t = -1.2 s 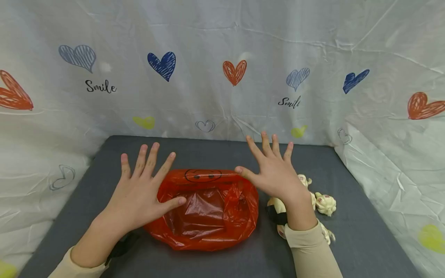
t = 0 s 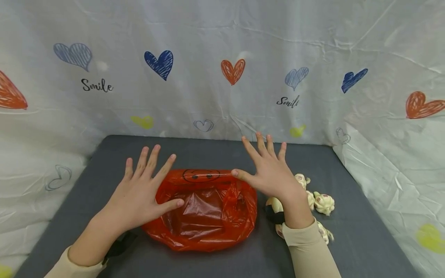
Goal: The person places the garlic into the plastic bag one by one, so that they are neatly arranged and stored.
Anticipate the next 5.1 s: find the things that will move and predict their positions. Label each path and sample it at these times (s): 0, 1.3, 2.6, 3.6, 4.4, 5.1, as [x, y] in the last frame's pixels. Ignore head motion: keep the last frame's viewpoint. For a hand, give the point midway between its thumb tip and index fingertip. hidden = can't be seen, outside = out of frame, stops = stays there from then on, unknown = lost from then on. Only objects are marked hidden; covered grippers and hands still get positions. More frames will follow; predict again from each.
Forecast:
left hand: [176, 178] [160, 196] [153, 231] [152, 225] stops
right hand: [237, 154] [265, 151] [306, 165] [322, 184] [323, 197] [319, 197]

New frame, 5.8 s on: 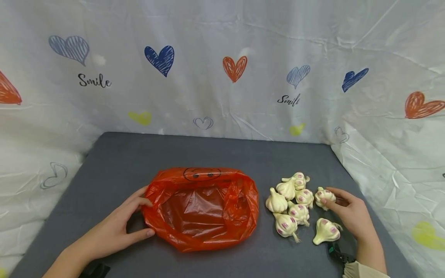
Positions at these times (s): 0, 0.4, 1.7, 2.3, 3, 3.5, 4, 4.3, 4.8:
white garlic bulb with purple marks: [325, 198] [326, 197] [322, 182] [316, 174] [302, 165] [285, 162] [265, 162] [256, 162] [244, 161]
right hand: [321, 194] [323, 192] [319, 178] [313, 169] [299, 162] [283, 160] [262, 159] [254, 159] [242, 159]

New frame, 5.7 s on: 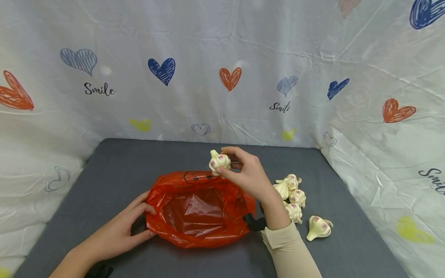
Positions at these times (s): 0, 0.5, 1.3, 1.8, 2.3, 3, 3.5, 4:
white garlic bulb with purple marks: [220, 163] [206, 168] [194, 176] [182, 188] [177, 195] [179, 194] [177, 195] [173, 197]
right hand: [216, 161] [203, 166] [191, 176] [177, 188] [172, 195] [173, 193] [171, 194] [168, 196]

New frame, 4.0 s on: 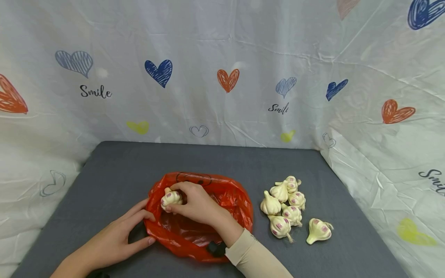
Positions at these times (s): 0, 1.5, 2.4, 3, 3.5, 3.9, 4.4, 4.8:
right hand: [165, 199] [163, 203] [167, 197] [176, 189] [188, 178] [200, 170] [212, 163] [218, 160]

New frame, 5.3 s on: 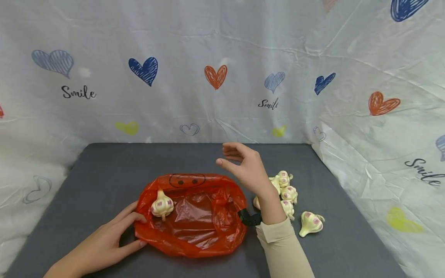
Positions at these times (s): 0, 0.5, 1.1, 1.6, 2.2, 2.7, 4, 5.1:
right hand: [218, 154] [225, 152] [233, 151] [238, 152] [246, 154] [256, 156] [275, 160] [280, 168]

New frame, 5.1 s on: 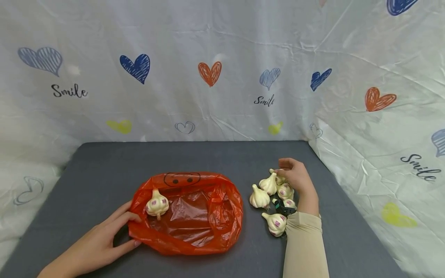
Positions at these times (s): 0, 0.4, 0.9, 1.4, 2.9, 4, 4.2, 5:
white garlic bulb with purple marks: [280, 177] [280, 177] [280, 177] [281, 176] [282, 164] [279, 161] [278, 160] [271, 158]
right hand: [277, 165] [274, 167] [274, 168] [274, 167] [278, 155] [273, 152] [271, 151] [264, 150]

